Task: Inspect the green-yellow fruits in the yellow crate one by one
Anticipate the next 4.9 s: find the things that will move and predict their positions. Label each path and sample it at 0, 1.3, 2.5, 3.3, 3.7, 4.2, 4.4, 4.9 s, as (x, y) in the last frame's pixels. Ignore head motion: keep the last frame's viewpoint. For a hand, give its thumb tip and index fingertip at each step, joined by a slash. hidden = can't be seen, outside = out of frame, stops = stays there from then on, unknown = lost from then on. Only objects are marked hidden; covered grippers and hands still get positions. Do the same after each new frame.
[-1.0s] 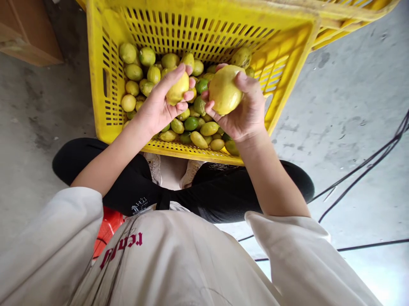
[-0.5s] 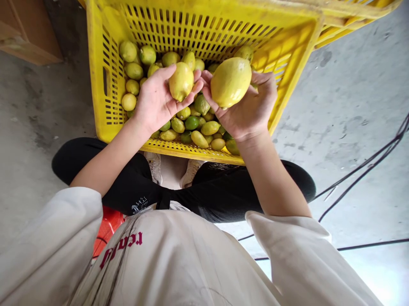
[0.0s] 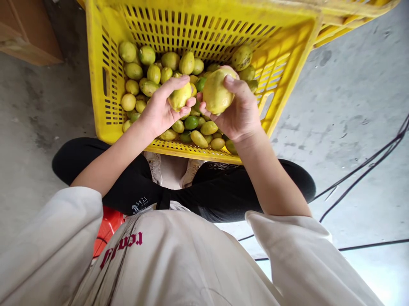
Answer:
small yellow-green lemon: (180, 94) (182, 104) (181, 101) (191, 99) (182, 98) (188, 101) (188, 101) (184, 98)
large yellow lemon: (219, 91) (216, 100) (222, 101) (219, 99) (215, 100) (216, 104) (218, 105) (225, 101)
left hand: (174, 79)/(180, 73) (174, 89)/(187, 85) (173, 86)/(189, 84) (191, 97)/(198, 75) (186, 87)/(187, 84) (192, 93)/(196, 87) (184, 99)/(198, 79) (182, 94)/(190, 79)
right hand: (222, 76)/(223, 73) (228, 82)/(220, 81) (231, 83)/(226, 83) (229, 81)/(218, 79) (235, 88)/(223, 81) (224, 86)/(219, 85) (222, 90)/(220, 87) (234, 81)/(232, 82)

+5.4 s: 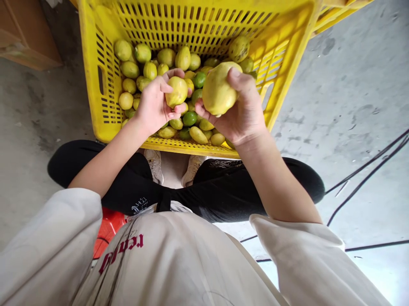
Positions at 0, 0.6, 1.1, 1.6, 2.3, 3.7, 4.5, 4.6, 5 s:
small yellow-green lemon: (176, 92) (180, 90) (181, 102) (178, 95) (168, 101) (153, 89) (140, 69) (136, 36) hidden
large yellow lemon: (221, 88) (212, 90) (209, 95) (205, 93) (203, 112) hidden hidden hidden hidden
left hand: (176, 85)/(185, 66) (179, 92)/(186, 64) (191, 103)/(192, 86) (173, 89)/(185, 84) (169, 87)/(172, 86) (151, 75)/(147, 67) (135, 59)/(139, 42) (134, 22)/outside unknown
right hand: (217, 72)/(222, 71) (226, 85)/(217, 76) (208, 82)/(205, 84) (216, 87)/(213, 76) (204, 100)/(203, 100) outside (154, 8)/outside (157, 11)/outside (208, 91)/(196, 81)

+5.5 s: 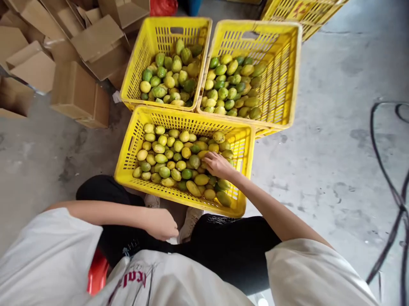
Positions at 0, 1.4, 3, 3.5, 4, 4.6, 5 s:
round green-yellow lemon: hidden hidden hidden hidden (156, 129) (163, 131) (171, 139)
left hand: (167, 235)/(166, 234) (176, 214)/(175, 218) (180, 205)/(185, 186) (161, 137)/(159, 131) (166, 131)/(163, 125) (167, 135)/(163, 124) (168, 133)/(176, 134)
right hand: (205, 164)/(201, 162) (195, 170)/(195, 157) (194, 173)/(189, 166) (186, 152)/(188, 150) (178, 154)/(180, 148) (183, 153)/(184, 141) (200, 142)/(194, 135)

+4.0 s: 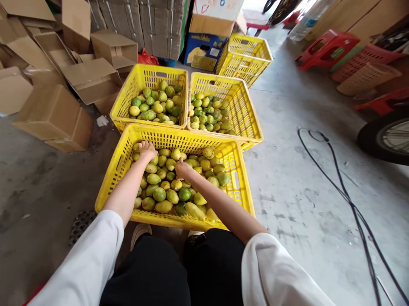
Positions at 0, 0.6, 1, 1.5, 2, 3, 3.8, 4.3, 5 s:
round green-yellow lemon: (146, 149) (155, 149) (167, 154) (170, 158) (170, 153) (170, 157) (170, 160) (172, 155) (171, 156)
oval yellow lemon: hidden (182, 165) (193, 158) (196, 164) (193, 156) (197, 159) (197, 161) (198, 157) (196, 158)
left hand: (157, 150)/(153, 145) (160, 153)/(155, 142) (164, 148)/(172, 148) (172, 149)/(175, 151) (166, 145)/(176, 147) (172, 146)/(175, 152) (175, 151)/(175, 154) (166, 150)/(176, 144) (166, 151)/(177, 145)
right hand: (171, 174)/(172, 168) (177, 171)/(177, 159) (198, 154)/(190, 149) (192, 156)/(192, 156) (199, 154)/(189, 150) (194, 153)/(194, 154) (193, 157)/(194, 154) (204, 154)/(199, 148) (204, 150)/(196, 149)

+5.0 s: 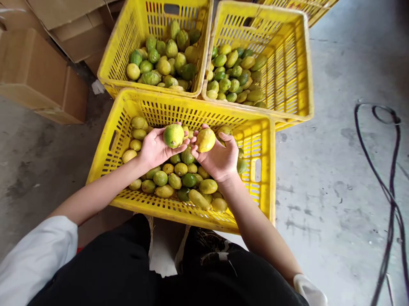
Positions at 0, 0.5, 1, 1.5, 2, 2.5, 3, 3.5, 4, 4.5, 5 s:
left hand: (167, 128)/(183, 120) (170, 121)/(182, 122) (168, 121)/(177, 118) (165, 126)/(180, 123) (170, 127)/(180, 123) (172, 123)/(176, 126) (170, 127)/(181, 123) (173, 130)/(179, 128) stops
right hand: (218, 130)/(207, 127) (203, 137)/(207, 126) (216, 127)/(213, 123) (205, 134)/(212, 128) (206, 130)/(210, 123) (195, 138)/(204, 129) (208, 131)/(207, 128) (197, 137)/(205, 133) (208, 129)/(205, 126) (199, 132)/(202, 131) (192, 136)/(198, 135)

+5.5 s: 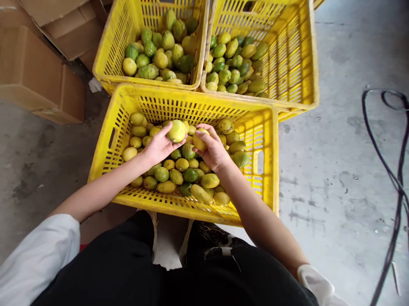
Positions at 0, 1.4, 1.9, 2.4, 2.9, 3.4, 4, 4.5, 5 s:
round green-yellow lemon: (176, 131) (180, 140) (179, 140) (175, 145) (176, 146) (175, 141) stops
oval yellow lemon: (201, 139) (201, 139) (199, 140) (201, 143) (202, 143) (198, 141) (195, 143) (192, 144) (196, 141)
left hand: (172, 123)/(179, 121) (176, 130)/(185, 130) (182, 130)/(178, 133) (176, 132)/(179, 137) (180, 135)/(180, 136) (175, 131)/(182, 133) (183, 138)/(180, 134) (179, 133)/(180, 135) (177, 134)/(180, 136)

